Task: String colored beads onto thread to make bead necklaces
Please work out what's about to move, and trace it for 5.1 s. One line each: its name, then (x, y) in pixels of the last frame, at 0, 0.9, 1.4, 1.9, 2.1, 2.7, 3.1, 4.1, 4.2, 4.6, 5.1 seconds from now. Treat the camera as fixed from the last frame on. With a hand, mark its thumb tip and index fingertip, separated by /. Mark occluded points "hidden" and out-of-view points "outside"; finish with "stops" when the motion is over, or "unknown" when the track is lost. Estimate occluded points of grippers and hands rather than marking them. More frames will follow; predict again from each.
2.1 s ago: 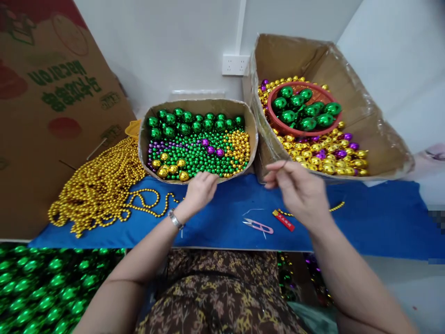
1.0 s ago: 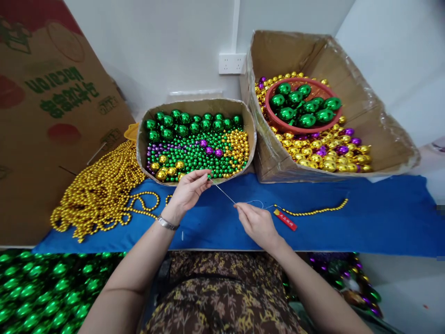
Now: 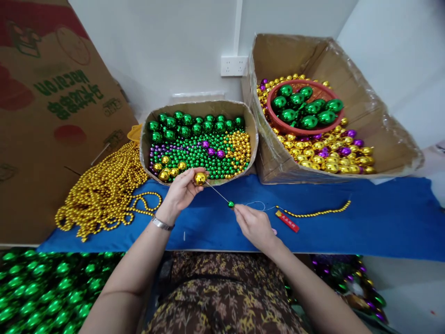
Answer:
long threaded needle: (220, 194) (224, 197) (224, 198) (228, 197) (229, 199) (233, 184) (239, 181) (234, 184) (234, 184) (229, 183) (222, 180)
small green bead: (231, 204) (231, 204) (232, 206) (235, 205) (235, 205) (245, 197) (250, 196) (244, 196) (244, 196) (238, 195) (235, 192)
medium gold bead: (200, 178) (211, 186) (211, 187) (215, 186) (218, 187) (238, 190) (244, 188) (238, 189) (238, 190) (232, 188) (226, 185)
left hand: (196, 169)/(204, 170) (213, 187)/(216, 178) (214, 187)/(217, 178) (221, 188)/(218, 179) (224, 190)/(221, 180) (228, 168)/(231, 166) (222, 161)/(224, 163) (174, 145)/(175, 145) (177, 145)/(176, 145) (184, 151)/(185, 146) (203, 155)/(205, 153)
right hand: (237, 210)/(233, 211) (238, 209)/(233, 211) (237, 211)/(233, 213) (241, 210)/(236, 211) (241, 210)/(236, 211) (248, 202)/(243, 198) (254, 200)/(248, 197) (249, 201)/(244, 198) (248, 201)/(243, 198) (242, 199)/(237, 197) (239, 198)/(234, 195)

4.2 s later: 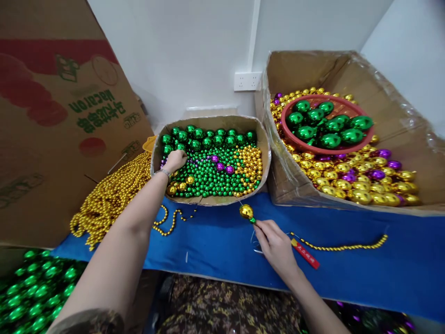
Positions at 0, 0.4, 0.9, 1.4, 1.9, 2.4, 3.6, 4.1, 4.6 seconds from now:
long threaded needle: (242, 205) (236, 204) (229, 200) (230, 201) (230, 204) (241, 219) (245, 208) (245, 206) (234, 204)
small green bead: (252, 221) (246, 219) (243, 216) (244, 217) (245, 219) hidden hidden hidden hidden
medium gold bead: (246, 212) (240, 210) (234, 207) (235, 208) (236, 211) (240, 227) (250, 230) stops
small purple bead: hidden hidden (214, 178) (220, 190) (222, 195) (237, 224) (253, 232) stops
large green bead: hidden hidden hidden hidden hidden hidden hidden (221, 167) (211, 189)
left hand: (186, 158)/(186, 158) (194, 164)/(195, 159) (210, 174)/(213, 172) (216, 184)/(221, 183) (217, 186)/(223, 186) (234, 213)/(233, 212) (240, 144)/(238, 131) (218, 162)/(225, 156) (209, 184)/(217, 177)
right hand: (257, 227)/(252, 223) (251, 225)/(245, 220) (248, 223)/(241, 219) (250, 225)/(244, 220) (253, 227)/(246, 222) (249, 230)/(243, 219) (251, 218)/(242, 214) (252, 219)/(244, 212) (253, 225)/(244, 217)

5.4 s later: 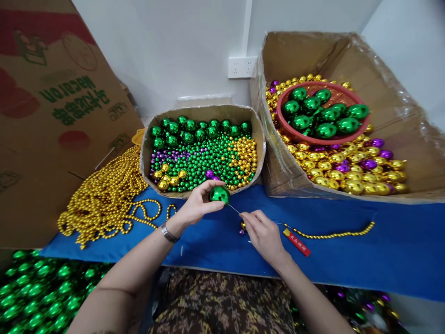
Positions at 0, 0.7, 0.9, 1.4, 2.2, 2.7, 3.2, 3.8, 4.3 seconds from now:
long threaded needle: (233, 208) (242, 213) (246, 211) (243, 210) (228, 209) (233, 204) (226, 204) stops
large green bead: (219, 196) (236, 205) (241, 203) (238, 201) (226, 225) (236, 236) stops
small gold bead: hidden hidden hidden (220, 174) (228, 220) hidden hidden hidden hidden
medium purple bead: hidden hidden hidden hidden hidden hidden (205, 180) (212, 192) (214, 192)
left hand: (225, 205)/(225, 185) (221, 160)/(225, 159) (226, 158)/(228, 158) (220, 172)/(224, 172) (220, 213)/(223, 212) (220, 185)/(223, 183) (203, 175)/(209, 171) (213, 192)/(213, 183) (215, 190)/(215, 184)
right hand: (245, 219)/(238, 214) (247, 217)/(240, 213) (250, 216)/(244, 213) (248, 215)/(242, 212) (235, 224)/(231, 212) (239, 219)/(233, 218) stops

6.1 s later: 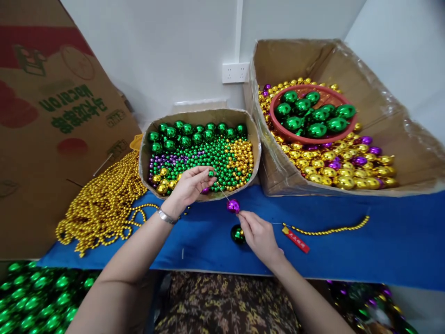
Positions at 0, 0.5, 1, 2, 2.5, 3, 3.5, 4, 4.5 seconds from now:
long threaded needle: (228, 199) (226, 200) (227, 203) (222, 198) (222, 198) (226, 204) (225, 199) (220, 201) (219, 201)
large green bead: (238, 235) (238, 235) (238, 235) (238, 235) (235, 227) (233, 234) (233, 227) stops
small green bead: (211, 173) (214, 181) (224, 200) (224, 202) (225, 202) (226, 206) (227, 202) (223, 205) (222, 205)
left hand: (210, 171)/(211, 169) (214, 181)/(213, 179) (190, 180)/(190, 174) (215, 188)/(212, 179) (216, 194)/(211, 182) (216, 197)/(220, 186) (175, 163)/(178, 164) (200, 178)/(202, 176) (197, 181)/(203, 178)

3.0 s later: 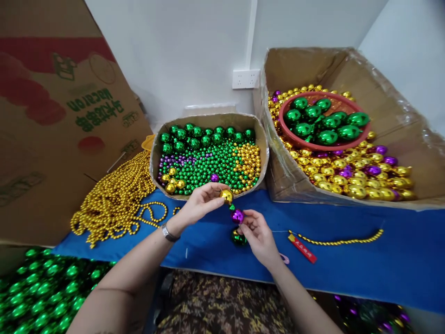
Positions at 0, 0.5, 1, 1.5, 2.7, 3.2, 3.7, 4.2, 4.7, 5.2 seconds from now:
long threaded needle: (232, 206) (231, 201) (226, 203) (225, 203) (201, 206) (206, 212) (224, 210) outside (257, 195) (252, 190)
large green bead: (238, 237) (238, 229) (237, 232) (237, 233) hidden (251, 216) stops
medium purple bead: (238, 216) (239, 214) (236, 216) (236, 216) (223, 227) (227, 222) (230, 217) (234, 213) stops
small green bead: (232, 208) (233, 205) (229, 207) (228, 207) hidden (221, 236) (223, 227) (225, 218) (227, 209) (227, 209)
medium gold bead: (227, 197) (226, 194) (220, 196) (220, 197) (214, 223) hidden hidden hidden (220, 213) (220, 213)
small purple bead: hidden hidden (208, 179) (207, 184) (212, 220) hidden hidden hidden (226, 229) (226, 229)
left hand: (223, 198)/(227, 188) (184, 164)/(187, 165) (208, 179)/(210, 177) (206, 182)/(211, 179) (205, 213)/(205, 212) (198, 201)/(197, 202) (234, 232)/(239, 231) (227, 230)/(233, 215) (223, 141)/(221, 127) (215, 154)/(222, 149)
right hand: (243, 224)/(243, 213) (244, 222)/(244, 211) (243, 225)/(241, 211) (243, 225)/(241, 211) (230, 227)/(223, 213) (219, 225)/(214, 219) (233, 222)/(224, 222) (402, 252)/(378, 238) (261, 208)/(251, 207) (263, 207)/(255, 202)

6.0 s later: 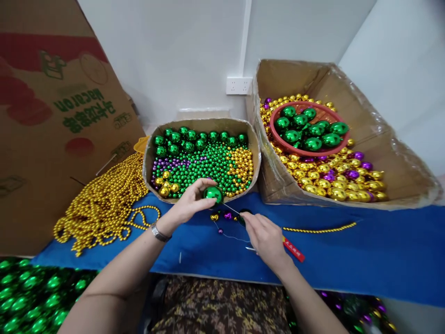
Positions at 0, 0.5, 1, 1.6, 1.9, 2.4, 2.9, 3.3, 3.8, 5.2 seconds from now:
long threaded needle: (232, 209) (233, 222) (243, 221) (250, 221) (254, 221) (254, 219) (247, 223) (246, 225) (232, 218) (223, 209)
large green bead: (213, 196) (220, 215) (237, 213) (244, 212) (249, 211) (249, 209) (242, 214) (240, 216) (235, 243) hidden
small gold bead: hidden hidden hidden hidden hidden (232, 178) (224, 190) (233, 207) hidden hidden
left hand: (215, 199)/(216, 183) (225, 226)/(227, 201) (209, 182)/(210, 176) (219, 183)/(219, 183) (233, 180)/(235, 180) (231, 178)/(233, 175) (224, 190)/(225, 185) (234, 206)/(233, 204) (229, 219)/(230, 221) (203, 188)/(209, 182)
right hand: (247, 220)/(239, 214) (241, 229)/(233, 225) (249, 227)/(242, 226) (256, 228)/(249, 226) (260, 228)/(253, 226) (260, 227)/(253, 226) (254, 231)/(248, 229) (250, 229)/(246, 223) (240, 234)/(233, 225) (238, 231)/(231, 223)

